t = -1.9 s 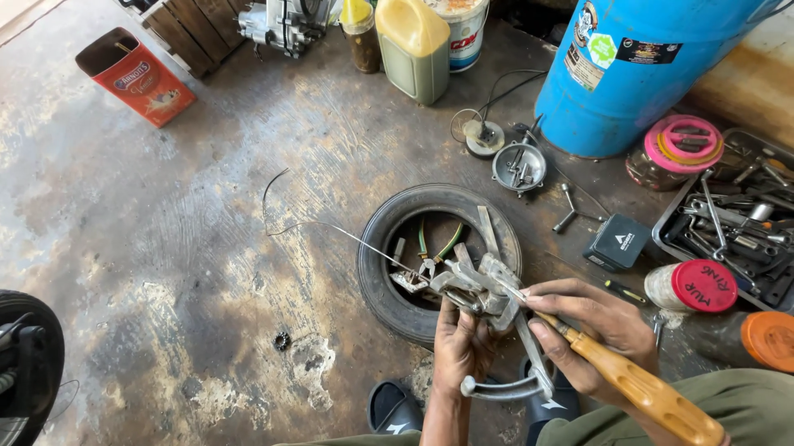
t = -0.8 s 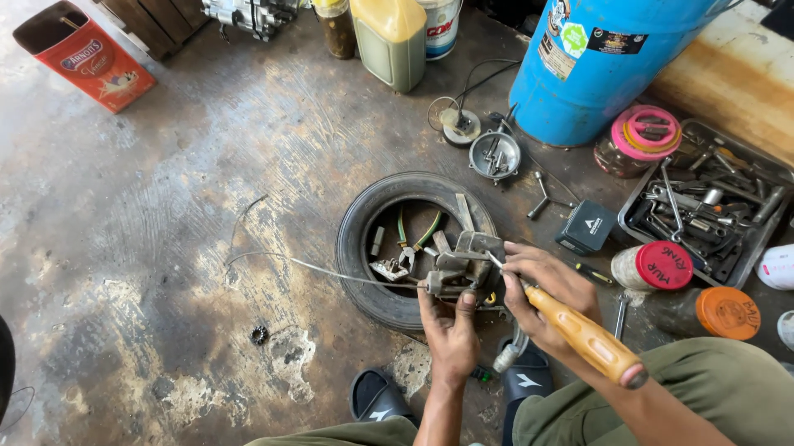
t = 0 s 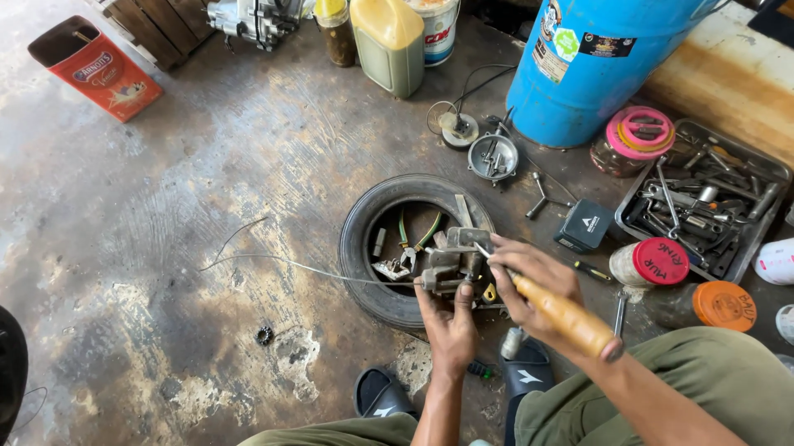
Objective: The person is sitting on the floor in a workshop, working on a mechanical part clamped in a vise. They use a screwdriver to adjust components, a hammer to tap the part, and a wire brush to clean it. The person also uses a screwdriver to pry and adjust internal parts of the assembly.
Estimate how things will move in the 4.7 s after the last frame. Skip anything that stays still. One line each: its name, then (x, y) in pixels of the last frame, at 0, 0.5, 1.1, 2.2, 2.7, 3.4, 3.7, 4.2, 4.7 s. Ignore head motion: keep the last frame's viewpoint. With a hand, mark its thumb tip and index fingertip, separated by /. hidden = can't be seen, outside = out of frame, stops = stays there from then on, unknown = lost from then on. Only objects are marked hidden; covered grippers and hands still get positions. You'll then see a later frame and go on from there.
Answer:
metal brake pedal assembly with cable: (457, 266) (458, 271) (468, 277) (465, 279) (463, 278) (459, 278) (435, 275) (354, 238) (371, 232)
large orange-handled screwdriver: (548, 305) (543, 304) (558, 287) (597, 231) (578, 269) (586, 229) (618, 238) (632, 239) (627, 237)
left hand: (465, 291)/(430, 268) (472, 294)/(447, 273) (474, 302)/(458, 276) (454, 302)/(450, 284) (465, 299)/(450, 280) (445, 292)/(441, 277) (424, 291)/(415, 271) (362, 242)/(345, 226) (370, 240)/(364, 218)
right hand: (494, 273)/(493, 261) (493, 275)/(491, 267) (508, 286)/(504, 270) (515, 262)/(511, 258) (501, 269)/(505, 271) (513, 258)/(506, 262) (532, 237)/(516, 239) (546, 230)/(528, 237) (538, 231)/(523, 238)

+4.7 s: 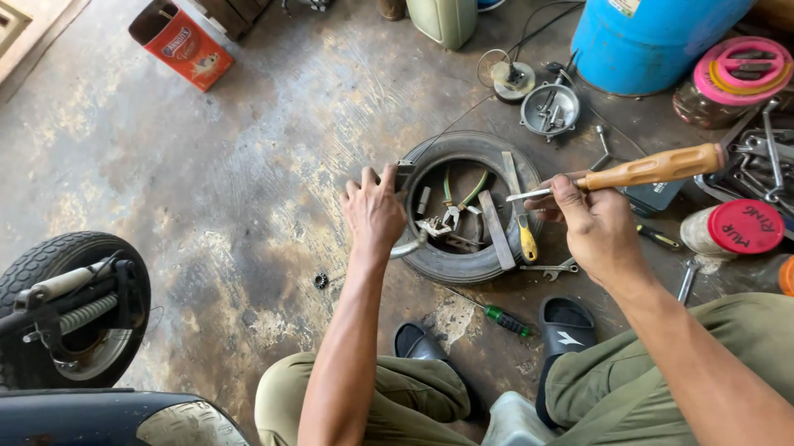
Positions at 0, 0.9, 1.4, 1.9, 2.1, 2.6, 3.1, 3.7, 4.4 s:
metal brake pedal assembly with cable: (399, 186) (441, 225) (437, 219) (426, 213) (393, 221) (393, 228) (401, 230) (410, 220) (411, 215)
large orange-handled screwdriver: (620, 175) (521, 152) (529, 153) (535, 168) (487, 217) (478, 303) (479, 294) stops
wooden wire brush: (496, 229) (496, 229) (496, 229) (496, 229) (496, 229) (496, 229) (486, 226) (469, 199) (455, 221)
left hand: (399, 194)/(392, 173) (419, 234)/(421, 211) (413, 229)/(422, 205) (402, 225)/(399, 209) (368, 226)/(368, 218) (368, 229)/(366, 224) (379, 236)/(376, 226) (395, 226)/(394, 213) (419, 218)/(414, 214)
right hand: (561, 178)/(547, 188) (509, 199)/(491, 217) (510, 202)/(504, 210) (510, 198)/(516, 194) (496, 258)/(510, 248) (498, 306)/(503, 305) (489, 249)/(500, 231) (484, 244)/(477, 203) (469, 269)/(460, 240)

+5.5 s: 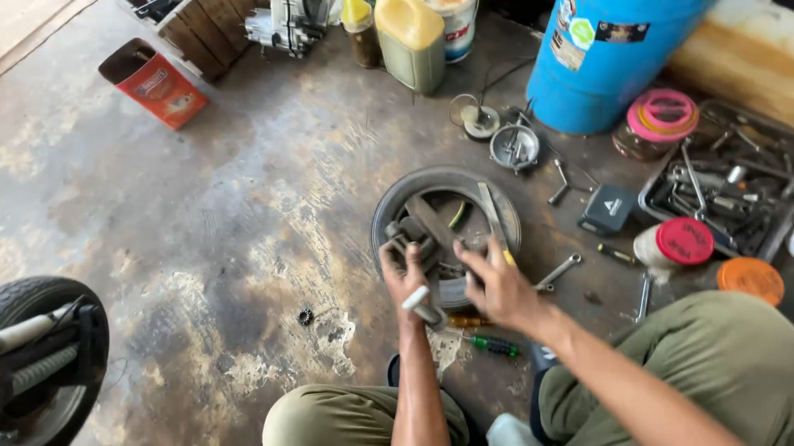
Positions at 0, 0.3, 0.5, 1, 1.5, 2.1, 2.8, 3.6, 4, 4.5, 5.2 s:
wooden wire brush: (444, 235) (458, 206) (478, 200) (476, 188) (466, 186) (448, 226) (431, 215) (436, 215) (437, 222) (450, 211) (473, 197)
left hand: (413, 244)/(407, 243) (405, 250)/(410, 239) (404, 253)/(407, 235) (402, 245)/(411, 223) (401, 243)/(410, 222) (411, 242)/(412, 230) (419, 243)/(416, 242) (427, 241)/(420, 239) (422, 236)/(417, 236) (397, 244)/(400, 240) (412, 243)/(410, 239)
right hand: (468, 280)/(454, 254) (481, 243)/(469, 211) (504, 250)/(495, 215) (509, 260)/(503, 220) (502, 260)/(498, 224) (495, 292)/(483, 256) (469, 267)/(456, 243) (469, 262)/(458, 238) (475, 277)/(463, 251) (491, 264)/(483, 232) (498, 244)/(494, 216)

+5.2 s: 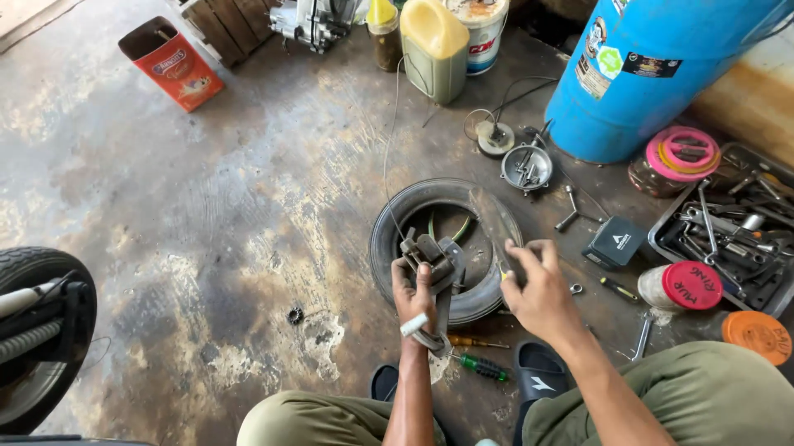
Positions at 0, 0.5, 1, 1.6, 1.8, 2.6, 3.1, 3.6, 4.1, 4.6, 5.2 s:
metal brake pedal assembly with cable: (432, 259) (425, 259) (438, 265) (444, 270) (439, 261) (441, 264) (440, 270) (441, 269) (436, 265) (443, 264) (435, 260)
wooden wire brush: (496, 235) (484, 255) (466, 241) (467, 241) (479, 267) (480, 267) (458, 248) (455, 240) (466, 268) (463, 239) (461, 253)
left hand: (423, 267)/(421, 261) (416, 263)/(413, 261) (431, 269)/(428, 264) (441, 267)/(437, 268) (433, 268)/(432, 263) (435, 270)/(434, 263) (447, 264)/(442, 265) (447, 262)/(440, 265) (440, 265)/(432, 260) (451, 263)/(440, 264) (433, 256)/(430, 257)
right hand: (513, 276)/(510, 247) (514, 312)/(505, 276) (485, 288)/(480, 256) (488, 288)/(484, 264) (504, 323)/(498, 283) (514, 328)/(502, 289) (483, 304)/(471, 272) (480, 294)/(467, 265) (494, 325)/(483, 294) (482, 285)/(474, 264) (485, 302)/(475, 280)

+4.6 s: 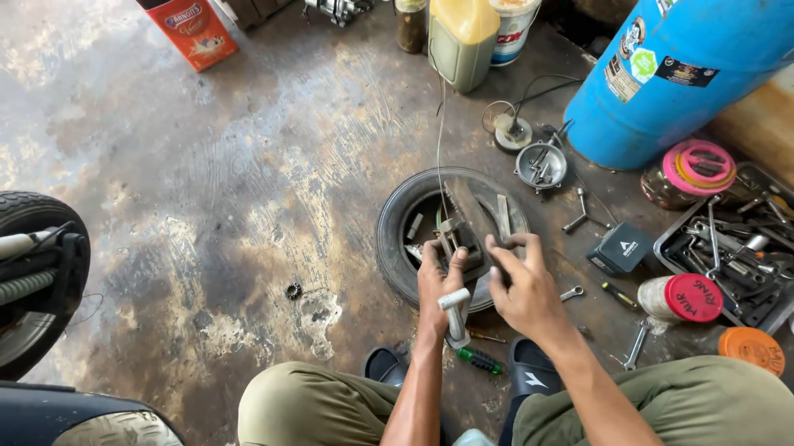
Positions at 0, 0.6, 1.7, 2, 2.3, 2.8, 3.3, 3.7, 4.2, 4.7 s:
metal brake pedal assembly with cable: (455, 248) (447, 244) (449, 239) (469, 245) (473, 246) (463, 235) (444, 236) (468, 240) (457, 244) (476, 259)
wooden wire brush: (479, 224) (476, 238) (505, 222) (514, 217) (517, 214) (533, 199) (594, 178) (584, 251) (614, 297) (548, 261)
left hand: (464, 247)/(451, 248) (446, 239)/(441, 241) (447, 255)/(433, 233) (489, 265)/(464, 238) (491, 268)/(466, 236) (483, 254)/(446, 231) (449, 227)/(421, 223) (481, 236)/(449, 223) (459, 248)/(437, 231) (494, 265)/(458, 244)
right hand: (494, 271)/(488, 250) (495, 289)/(487, 266) (523, 276)/(525, 241) (526, 264)/(527, 237) (530, 262)/(530, 234) (530, 248)/(539, 221) (568, 217)/(573, 194) (571, 276)/(577, 249) (598, 315)/(596, 290) (545, 278)/(557, 270)

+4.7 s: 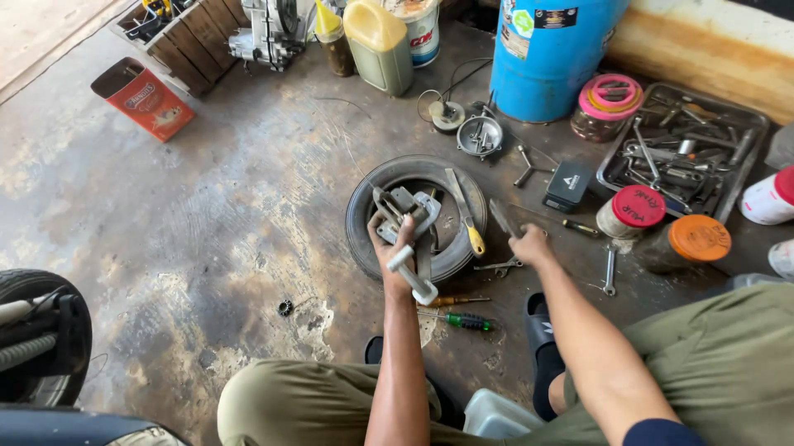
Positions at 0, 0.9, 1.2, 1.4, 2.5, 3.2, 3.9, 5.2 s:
metal brake pedal assembly with cable: (406, 217) (424, 217) (418, 212) (418, 213) (439, 223) (442, 223) (432, 221) (423, 223)
wooden wire brush: (505, 222) (493, 240) (493, 240) (493, 240) hidden hidden hidden hidden
black and yellow screwdriver: (579, 228) (538, 191) (523, 167) (482, 177) (532, 241) (529, 277) (516, 220) (508, 241)
left hand: (418, 216)/(390, 209) (389, 223)/(411, 205) (390, 220)/(403, 200) (390, 222)/(402, 203) (395, 228)/(434, 211) (397, 231)/(433, 224) (392, 201)/(419, 222) (386, 205)/(421, 226)
right hand: (509, 240)/(519, 231) (539, 181)/(538, 157) (531, 130)/(520, 113) (491, 152)/(488, 129) (449, 240)/(444, 234) (459, 251)/(444, 246) (438, 228)/(438, 236) (433, 238)/(429, 239)

